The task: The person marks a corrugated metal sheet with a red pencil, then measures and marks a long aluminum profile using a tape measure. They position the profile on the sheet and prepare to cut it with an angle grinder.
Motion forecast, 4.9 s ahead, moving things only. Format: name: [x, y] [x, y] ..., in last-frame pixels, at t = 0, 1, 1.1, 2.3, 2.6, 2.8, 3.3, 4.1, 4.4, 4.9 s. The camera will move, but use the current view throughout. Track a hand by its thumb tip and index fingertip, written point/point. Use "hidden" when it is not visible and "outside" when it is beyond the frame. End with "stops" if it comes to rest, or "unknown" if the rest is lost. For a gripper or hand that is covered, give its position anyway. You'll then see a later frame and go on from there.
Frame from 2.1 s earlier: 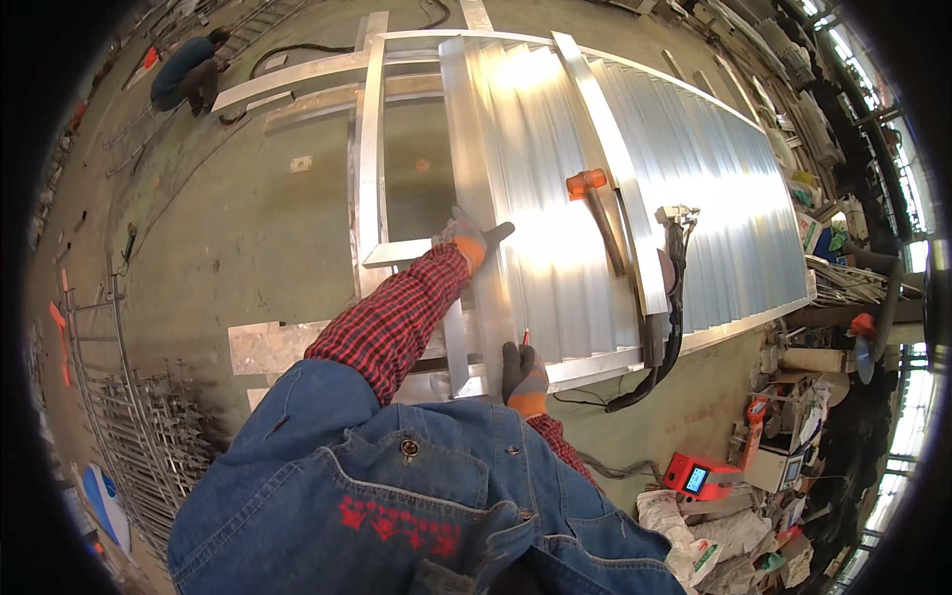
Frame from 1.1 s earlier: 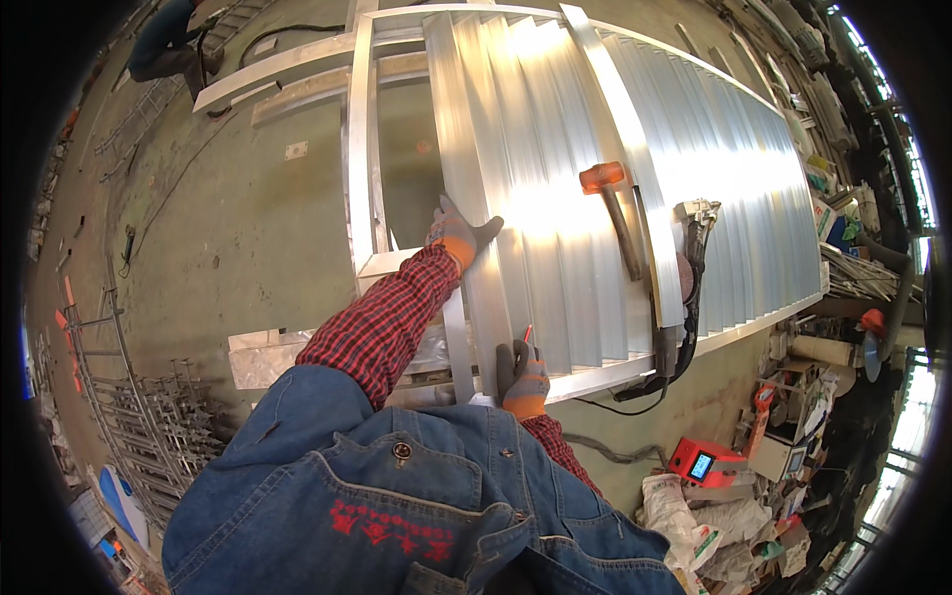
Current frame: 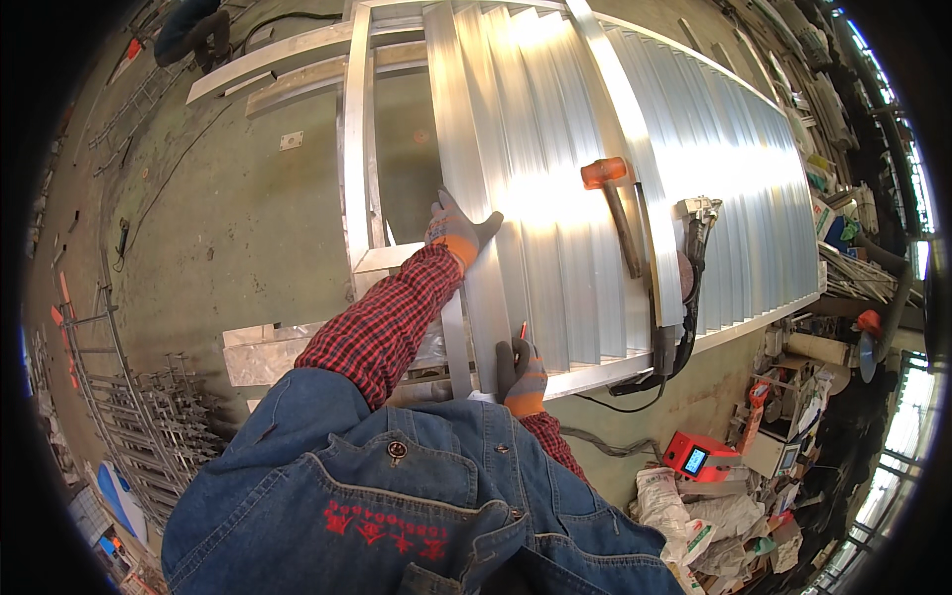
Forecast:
long aluminum profile: [469, 190] [471, 198] [469, 199] [469, 208] [471, 207] [470, 207] [471, 203] [473, 204] [477, 206] [471, 219]
left hand: [498, 221]/[436, 192] [485, 198]/[444, 187] [481, 191]/[448, 187] [454, 190]/[460, 193] [454, 191]/[460, 196] [453, 189]/[461, 197] [456, 192]/[463, 195] [458, 190]/[462, 193] [460, 191]/[462, 190] [469, 201]/[448, 191]

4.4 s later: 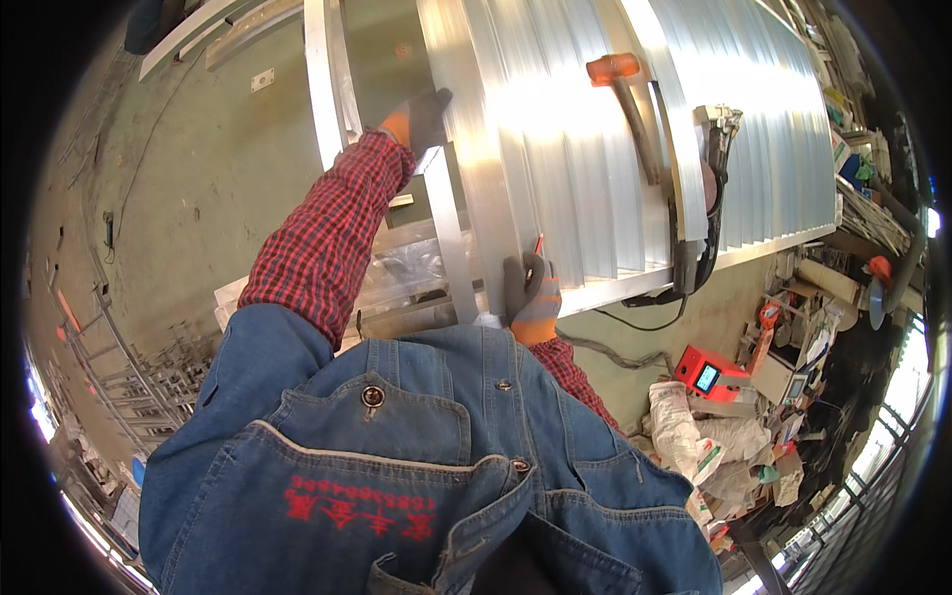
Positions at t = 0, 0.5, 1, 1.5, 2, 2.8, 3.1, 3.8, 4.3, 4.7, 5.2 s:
long aluminum profile: [469, 110] [463, 125] [464, 130] [464, 139] [461, 140] [452, 136] [451, 132] [454, 117] [451, 117] [450, 116] [451, 125]
red pencil: [538, 245] [527, 243] [544, 240] [556, 248] [527, 258] [525, 262] [528, 269] [532, 273] [525, 275] [522, 273] [523, 263]
left hand: [449, 96]/[451, 95] [460, 106]/[435, 98] [466, 106]/[411, 89] [471, 109]/[404, 82] [459, 83]/[415, 92] [437, 91]/[442, 104] [433, 99]/[441, 112] [442, 101]/[446, 122] [435, 99]/[438, 113] [422, 121]/[402, 117] [426, 111]/[406, 111]
right hand: [512, 263]/[521, 259] [497, 262]/[512, 254] [517, 262]/[528, 244] [527, 267]/[534, 255] [504, 284]/[509, 274] [501, 285]/[506, 279] [502, 289]/[506, 285] [509, 298]/[512, 285] [507, 303]/[504, 284] [512, 301]/[505, 281] [513, 296]/[506, 275]

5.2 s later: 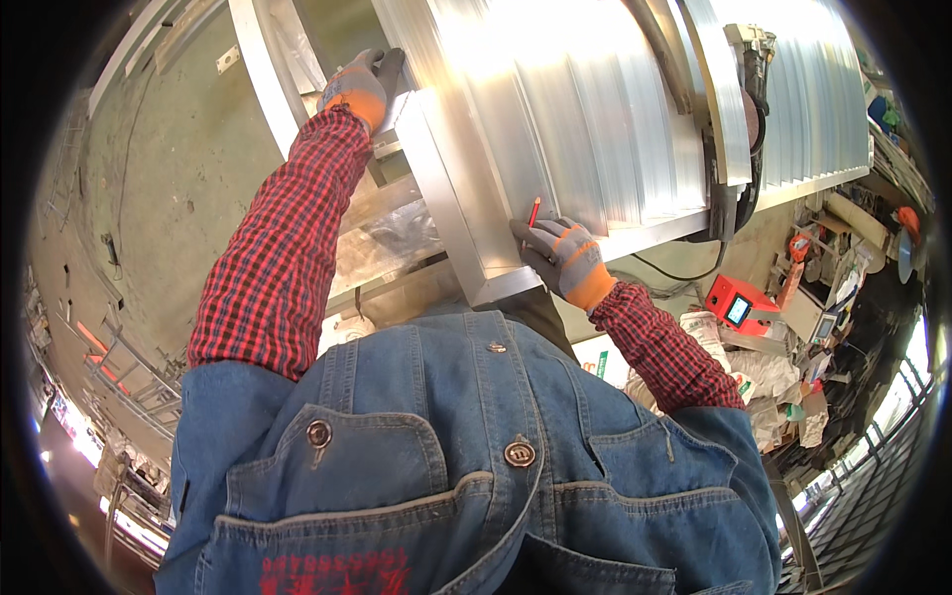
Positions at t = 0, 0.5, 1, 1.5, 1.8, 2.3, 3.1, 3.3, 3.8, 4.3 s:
long aluminum profile: [425, 62] [431, 62] [428, 94] [418, 89] [379, 85] [355, 83] [413, 99] [421, 105] [425, 108] [432, 105]
red pencil: [534, 213] [580, 188] [611, 187] [624, 185] [630, 187] [642, 193] [642, 188] stops
left hand: [394, 53]/[373, 56] [456, 40]/[365, 36] [444, 39]/[359, 34] [436, 33]/[357, 28] [396, 40]/[365, 39] [350, 50]/[365, 23] [430, 38]/[348, 30] [445, 37]/[357, 32] stops
right hand: [526, 252]/[515, 228] [558, 223]/[557, 202] [580, 207]/[585, 180] [590, 200]/[595, 176] [599, 200]/[607, 178] [605, 202]/[618, 178] [604, 203]/[608, 178] [607, 203]/[611, 178] [608, 202]/[611, 177] [612, 198]/[619, 169]

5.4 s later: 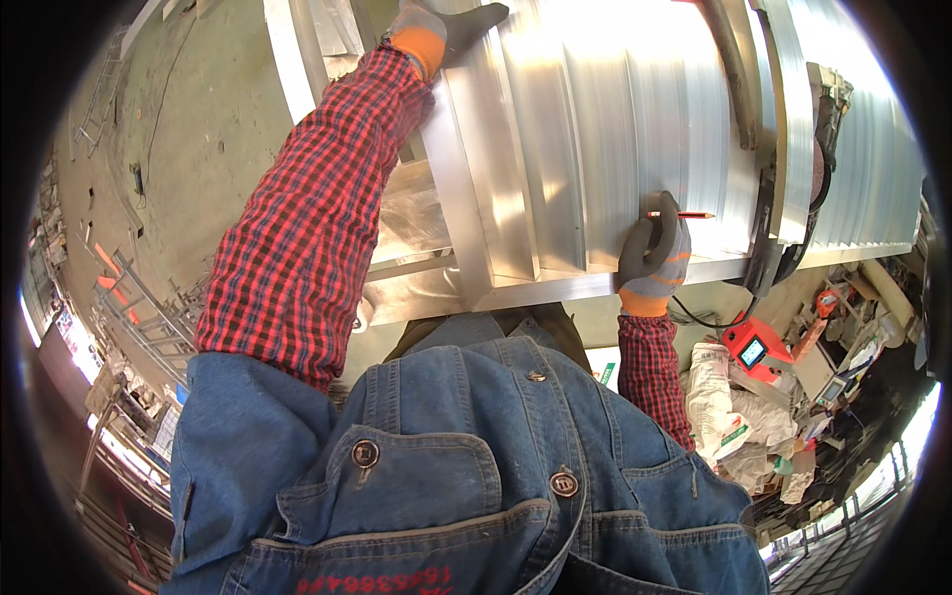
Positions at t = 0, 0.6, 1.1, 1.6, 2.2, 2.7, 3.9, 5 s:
long aluminum profile: [470, 52] [478, 42] [482, 35] [483, 25] outside [483, 24] [468, 41] [457, 26]
red pencil: [687, 216] [690, 221] [695, 230] [695, 231] [693, 230] [691, 218] [685, 202] [670, 196]
left hand: [493, 8]/[421, 10] [520, 32]/[451, 28] [528, 47]/[441, 37] [525, 48]/[450, 35] [532, 54]/[447, 38] [524, 37]/[451, 26] [486, 32]/[477, 13] [485, 20]/[461, 6]

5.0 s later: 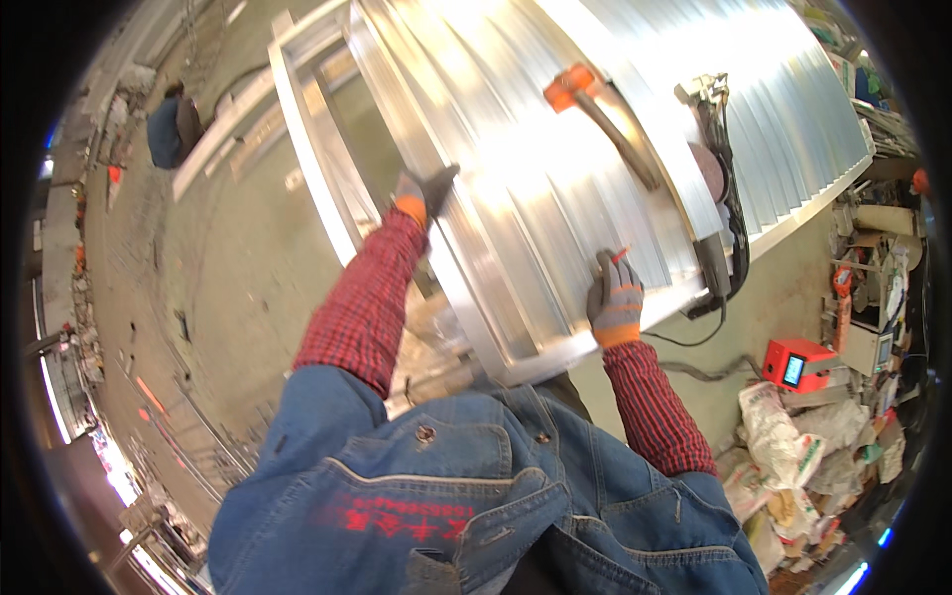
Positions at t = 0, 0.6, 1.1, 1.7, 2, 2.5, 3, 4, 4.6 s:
long aluminum profile: [436, 186] [427, 159] [428, 152] [428, 151] [433, 158] [434, 145] [441, 141] [432, 219] [439, 221]
long aluminum profile: [632, 89] [632, 89] [632, 89] [632, 89] [632, 89] [632, 89] [632, 89] [632, 89] [602, 48]
red pencil: [619, 256] [618, 256] [618, 253] [620, 254] [621, 260] [563, 271] [584, 276] hidden [707, 138]
left hand: [452, 177]/[435, 168] [463, 163]/[416, 178] [461, 164]/[411, 175] [459, 154]/[407, 169] [451, 167]/[422, 176] [437, 173]/[431, 179] [447, 177]/[451, 190] [453, 257]/[454, 241] [446, 250]/[447, 243]
right hand: [599, 283]/[601, 254] [597, 281]/[600, 252] [601, 278]/[602, 252] [601, 279]/[602, 254] [587, 281]/[599, 255] [524, 307]/[544, 276] [544, 307]/[562, 284] [637, 224]/[663, 201] [651, 165]/[683, 143]

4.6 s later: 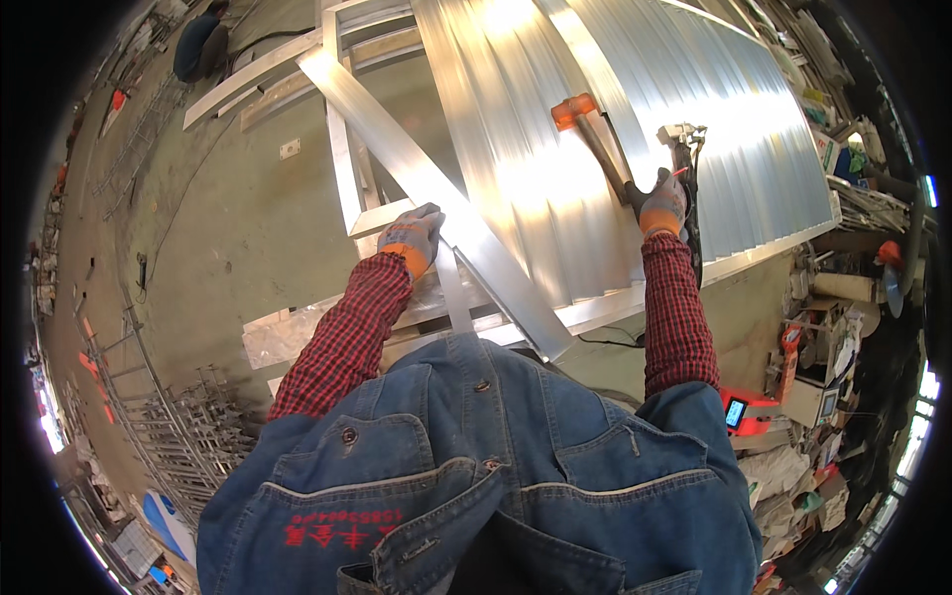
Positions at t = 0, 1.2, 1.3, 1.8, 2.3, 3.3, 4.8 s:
long aluminum profile: [437, 196] [445, 230] hidden hidden hidden hidden hidden
long aluminum profile: [607, 86] [453, 202] [447, 205] [438, 205] [430, 207] [429, 217] [421, 209]
red pencil: [678, 173] [577, 290] [571, 286] [571, 298] [587, 333] [584, 352] [574, 340]
left hand: [438, 222]/[439, 218] [419, 208]/[456, 165] [414, 207]/[451, 166] [408, 201]/[441, 170] [399, 185]/[430, 167] [371, 193]/[418, 165] [369, 184]/[410, 159]
right hand: [627, 187]/[657, 175] [531, 327]/[558, 296] [528, 327]/[554, 294] [522, 337]/[558, 300] [547, 369]/[573, 337] [548, 388]/[573, 360] [543, 380]/[567, 350]

